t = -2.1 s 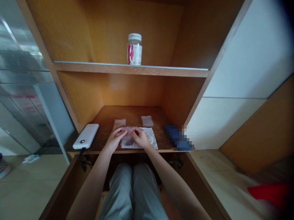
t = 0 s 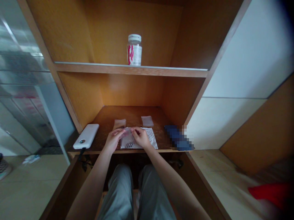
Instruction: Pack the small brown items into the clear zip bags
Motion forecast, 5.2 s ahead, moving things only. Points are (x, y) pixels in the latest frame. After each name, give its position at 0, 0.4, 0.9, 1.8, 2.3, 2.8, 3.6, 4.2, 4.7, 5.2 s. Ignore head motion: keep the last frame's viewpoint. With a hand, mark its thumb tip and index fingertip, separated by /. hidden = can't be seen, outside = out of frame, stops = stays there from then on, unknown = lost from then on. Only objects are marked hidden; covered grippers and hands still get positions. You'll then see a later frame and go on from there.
clear zip bag with brown items: (128, 137) (129, 139) (128, 139) (128, 140) (128, 139) (128, 138) (129, 129) (120, 121) stops
left hand: (125, 131)/(125, 131) (127, 133)/(126, 132) (127, 133)/(127, 132) (128, 133)/(128, 133) (127, 132)/(127, 132) (126, 131)/(127, 132) (126, 130)/(125, 122) (121, 119)/(119, 113) (121, 122)/(123, 118) (122, 123)/(122, 120)
right hand: (132, 131)/(130, 132) (130, 133)/(128, 132) (130, 134)/(127, 133) (129, 134)/(127, 133) (130, 134)/(127, 132) (132, 131)/(128, 132) (138, 127)/(134, 124) stops

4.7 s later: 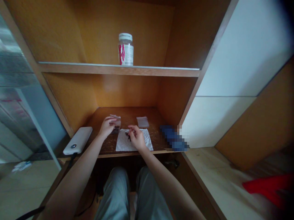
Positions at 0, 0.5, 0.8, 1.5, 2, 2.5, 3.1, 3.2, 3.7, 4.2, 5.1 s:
left hand: (115, 124)/(118, 120) (116, 126)/(117, 122) (117, 125)/(117, 122) (116, 126)/(118, 125) (109, 121)/(112, 120) (119, 131)/(120, 132) (122, 134)/(122, 136) stops
right hand: (131, 131)/(128, 128) (131, 131)/(128, 128) (131, 131)/(128, 128) (131, 131)/(128, 128) (131, 131)/(128, 128) (131, 131)/(127, 128) (141, 120)/(143, 116) (141, 122)/(145, 118) (139, 125)/(144, 120) (141, 123)/(143, 122) (149, 118)/(147, 115)

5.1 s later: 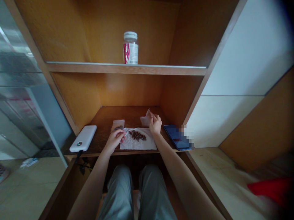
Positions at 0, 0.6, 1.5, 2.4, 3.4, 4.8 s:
empty clear zip bag: (149, 117) (149, 115) (127, 137) (124, 136) (126, 138) (128, 139)
left hand: (125, 133)/(126, 135) (125, 133)/(126, 135) (121, 132)/(122, 131) (125, 126)/(124, 127) (127, 131)/(128, 133) (128, 132)/(127, 135)
right hand: (152, 117)/(151, 113) (157, 115)/(152, 114) (132, 133)/(128, 132) (135, 130)/(130, 135) (129, 135)/(126, 134) (129, 135)/(128, 134)

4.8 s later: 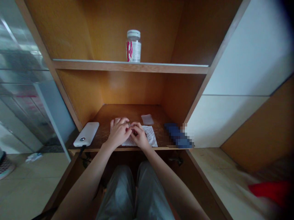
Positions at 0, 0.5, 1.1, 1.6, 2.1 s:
left hand: (129, 128)/(129, 132) (126, 136)/(131, 123) (124, 136)/(126, 126) (126, 137)/(126, 128) (127, 137)/(125, 128)
right hand: (130, 132)/(129, 130) (128, 133)/(129, 126) (137, 128)/(134, 125) (135, 129)/(134, 130) (134, 129)/(134, 129)

